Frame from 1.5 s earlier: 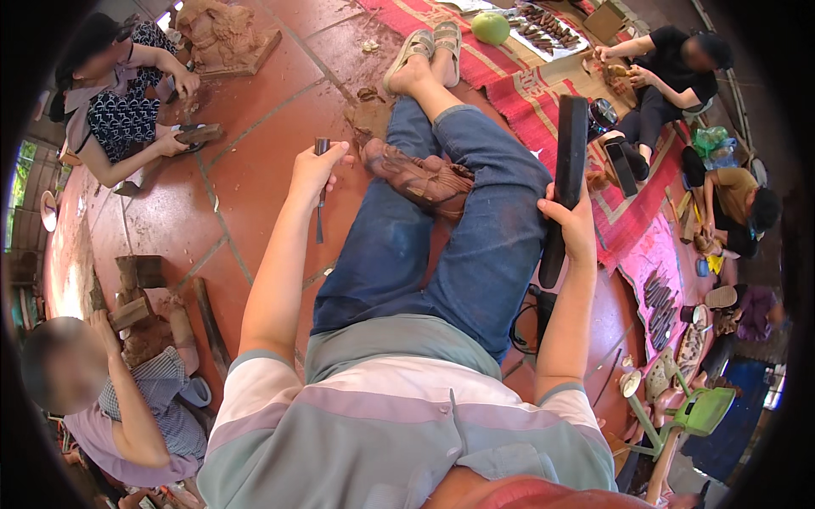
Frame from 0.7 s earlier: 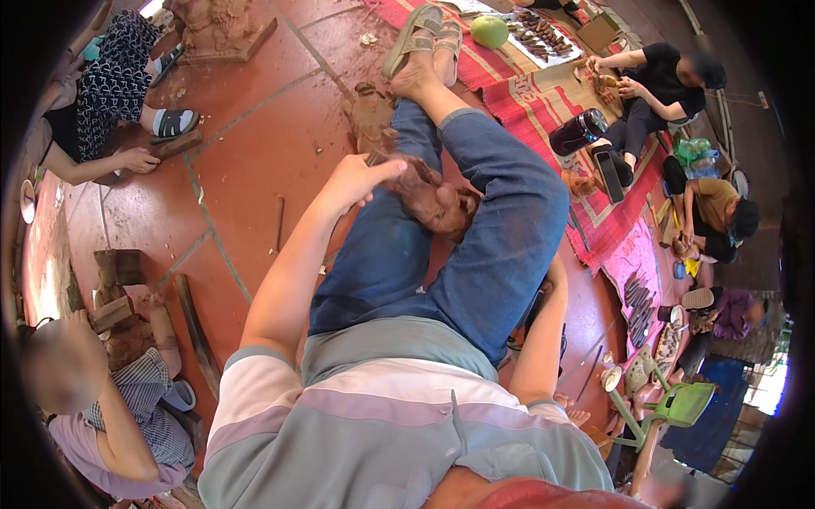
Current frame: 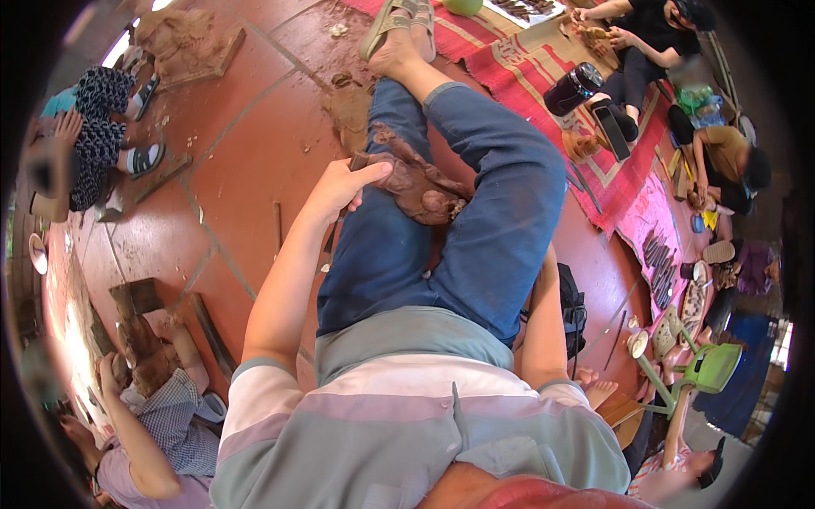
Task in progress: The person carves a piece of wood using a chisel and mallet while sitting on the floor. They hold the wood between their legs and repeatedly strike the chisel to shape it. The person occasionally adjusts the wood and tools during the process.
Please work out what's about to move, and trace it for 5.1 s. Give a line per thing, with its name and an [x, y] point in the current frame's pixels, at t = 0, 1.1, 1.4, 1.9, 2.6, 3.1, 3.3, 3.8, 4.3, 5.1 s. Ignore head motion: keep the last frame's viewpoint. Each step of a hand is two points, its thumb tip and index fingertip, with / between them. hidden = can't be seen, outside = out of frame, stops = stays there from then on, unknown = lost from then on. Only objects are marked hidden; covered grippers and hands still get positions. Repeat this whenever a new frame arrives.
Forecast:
wooden-handled chisel: [354, 172] [323, 150] [328, 155] [356, 130] [519, 196] [493, 210] [390, 128] [319, 113] [301, 79] [403, 172]
long black bar mallet: hidden [552, 189] [557, 197] [576, 180] [539, 147] [547, 153] [550, 153] [565, 148] [586, 165] [569, 192]
left hand: [388, 165]/[378, 179] [357, 118]/[353, 134] [360, 117]/[360, 133] [375, 140]/[374, 121] [523, 208]/[536, 183] [487, 221]/[512, 199] [422, 141]/[433, 107] [354, 116]/[353, 105] [345, 90]/[341, 81] [426, 203]/[424, 198]
right hand: [512, 221]/[510, 208] [515, 222]/[519, 207] [526, 225]/[530, 213] [553, 204]/[559, 203] [513, 213]/[522, 197] [517, 219]/[520, 200] [517, 219]/[520, 200] [510, 215]/[514, 201] [532, 201]/[539, 186] [538, 203]/[544, 189]

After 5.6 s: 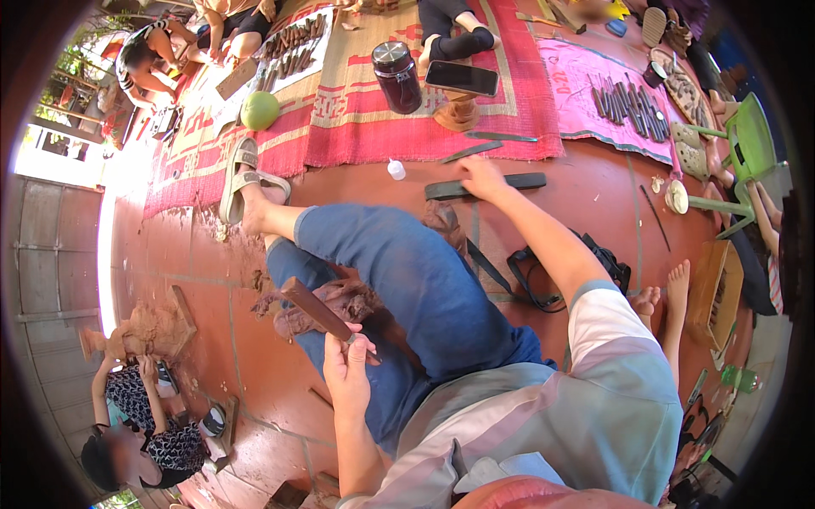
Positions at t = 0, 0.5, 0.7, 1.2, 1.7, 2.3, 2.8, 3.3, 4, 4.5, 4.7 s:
wooden-handled chisel: [326, 318] [374, 295] [412, 245] [462, 219] [556, 191] [554, 183] [569, 183] [584, 189] [526, 210] [348, 180] [421, 92]
carved reddish wooden figurine: [334, 303] [334, 303] [334, 303] [338, 315] [381, 327] [393, 337] [397, 342] [399, 342] [410, 329] [366, 330] [371, 311]
left hand: [357, 339]/[355, 329] [342, 342]/[346, 336] [251, 336]/[247, 327] [301, 321]/[291, 315] [369, 338]/[343, 327] [395, 351]/[349, 344] [399, 356]/[352, 353] [401, 358]/[355, 354] [390, 359]/[356, 355] [345, 337]/[312, 323] [356, 322]/[323, 302]
right hand: [460, 185]/[454, 172] [366, 330]/[358, 332] [386, 266]/[381, 272] [422, 237]/[423, 222] [531, 206]/[519, 186] [535, 193]/[515, 173] [551, 187]/[531, 169] [560, 198]/[544, 177] [470, 261]/[435, 247] [341, 241]/[325, 236] [386, 159]/[362, 161]

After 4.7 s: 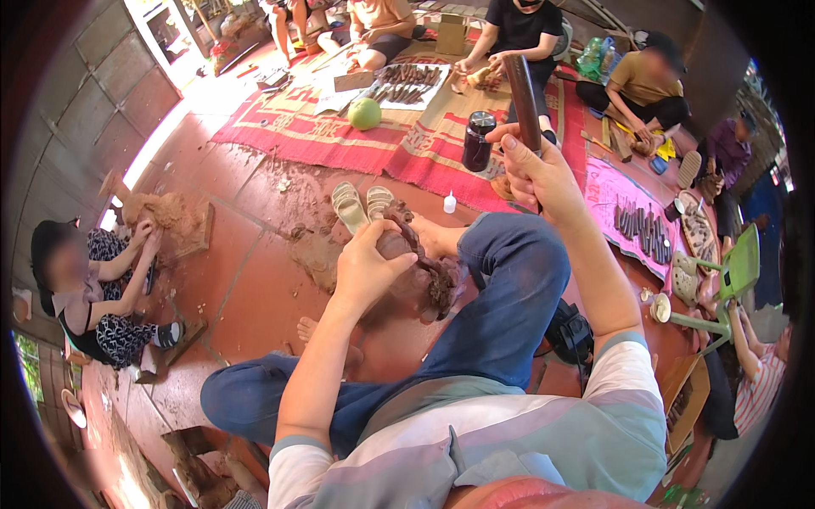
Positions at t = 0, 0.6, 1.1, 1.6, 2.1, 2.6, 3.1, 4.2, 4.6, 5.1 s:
wooden-handled chisel: [527, 121] [566, 114] [515, 120] [517, 140] [487, 139] [480, 141] [480, 145] [451, 291] [473, 318] [459, 318]
carved reddish wooden figurine: [418, 261] [439, 298] [445, 326] [456, 306] [442, 308] [442, 308] [442, 308] [433, 308] [437, 321] [431, 317]
pair of beige sandals: [363, 205] [363, 205] [363, 205] [363, 205] [363, 205] [362, 197] [341, 156] [273, 296] [273, 281] [273, 281]
rough brown wood block: [321, 258] [321, 258] [321, 258] [321, 258] [321, 258] [321, 258] [321, 258] [321, 258] [321, 258] [339, 277]
left hand: [407, 258]/[393, 232] [421, 311]/[437, 282] [422, 353]/[433, 325] [440, 309]/[449, 283] [373, 208]/[372, 225] [357, 185]/[362, 195] [328, 159]/[340, 160] [275, 296]/[279, 306] [313, 267]/[304, 291] [325, 285]/[334, 289]
right hand: [506, 137]/[490, 139] [549, 124]/[532, 127] [505, 132]/[493, 140] [507, 158]/[496, 169] [475, 162]/[474, 176] [468, 163]/[469, 176] [468, 164]/[471, 177] [475, 313]/[448, 290] [503, 327]/[465, 303] [491, 321]/[463, 305]

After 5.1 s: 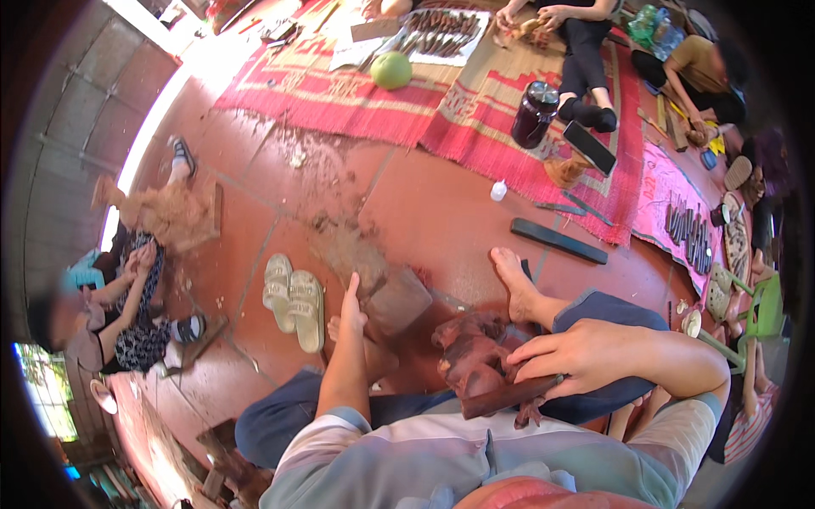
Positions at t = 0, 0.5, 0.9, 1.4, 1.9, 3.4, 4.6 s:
wooden-handled chisel: [516, 394] [513, 405] [519, 400] [532, 361] [526, 386] [438, 163] [475, 137]
carved reddish wooden figurine: [480, 360] [478, 360] [480, 358] [489, 341] [478, 364] [435, 274] [433, 229]
rough brown wood block: [372, 277] [385, 258] [397, 205] [443, 137] stops
left hand: [355, 276]/[364, 276] [367, 249]/[366, 254] [381, 197]/[376, 200] [435, 126]/[440, 137] [427, 331]/[451, 282] [429, 234]/[427, 212] [438, 164]/[430, 156]
right hand: [549, 402]/[522, 380] [547, 407]/[522, 386] [552, 410]/[525, 385] [555, 376]/[526, 350] [554, 394]/[524, 374] [437, 207]/[441, 188] [460, 145]/[462, 148]

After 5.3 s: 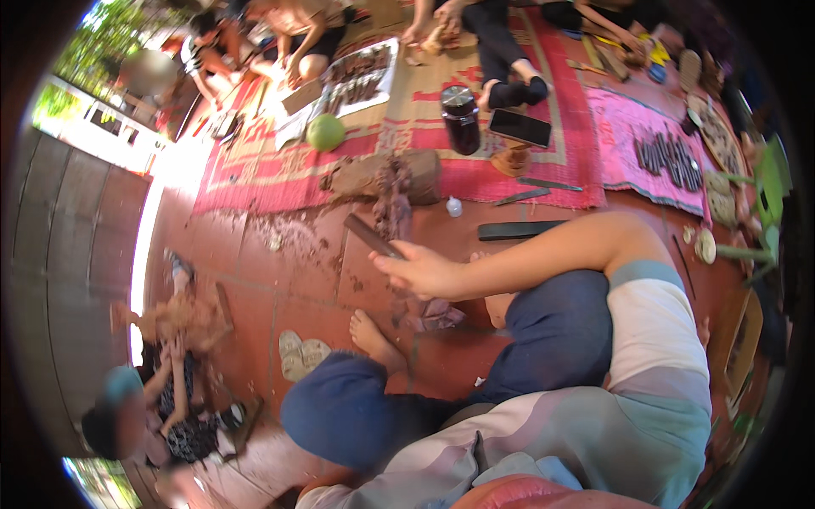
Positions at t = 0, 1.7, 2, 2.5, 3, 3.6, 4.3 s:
wooden-handled chisel: [378, 243] [334, 217] [337, 187] [426, 126] [440, 158] [413, 210] [393, 221]
carved reddish wooden figurine: [407, 242] [407, 242] [407, 242] [407, 242] [407, 242] [408, 255] [386, 246]
left hand: [368, 355]/[368, 343] [386, 288]/[381, 278] [388, 271]/[384, 261] [387, 284]/[385, 280] [367, 266]/[373, 257] [388, 243]/[408, 238] [375, 242]/[383, 238]
right hand: [376, 261]/[372, 259] [331, 236]/[330, 234] [338, 201]/[336, 204] [424, 133]/[419, 139] [442, 163]/[439, 177] [415, 215]/[416, 226] [396, 224]/[389, 235]

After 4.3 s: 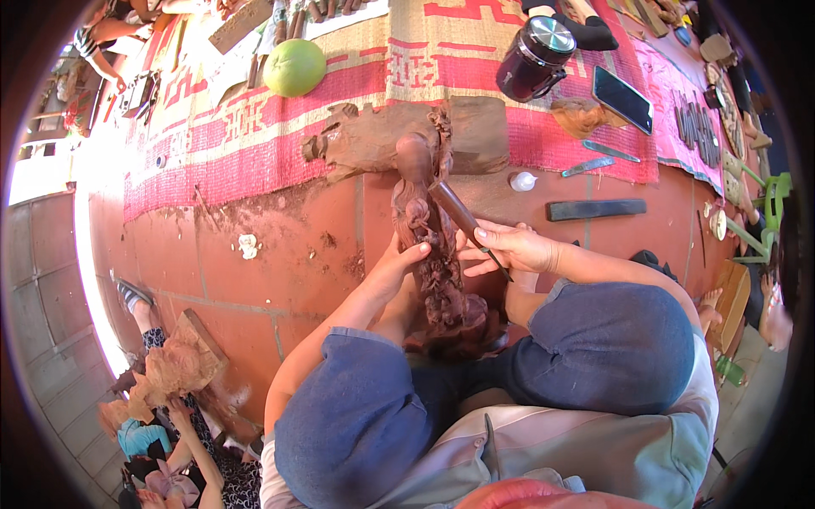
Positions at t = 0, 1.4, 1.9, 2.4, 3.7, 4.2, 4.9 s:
wooden-handled chisel: [463, 220] [464, 181] [542, 139] [549, 129] [375, 39] [358, 4] [389, 10]
carved reddish wooden figurine: [436, 242] [433, 243] [467, 239] [465, 235] [469, 225] stops
left hand: [427, 244]/[420, 223] [416, 219]/[415, 194] [465, 217]/[468, 199] [456, 212]/[452, 186] [372, 57]/[386, 44] [370, 12]/[358, 12] [389, 14]/[383, 10]
right hand: [477, 229]/[455, 238] [471, 201]/[458, 202] [542, 145]/[526, 145] [550, 140]/[531, 140] [610, 226]/[598, 203] [609, 233]/[602, 209] [605, 230]/[603, 207]

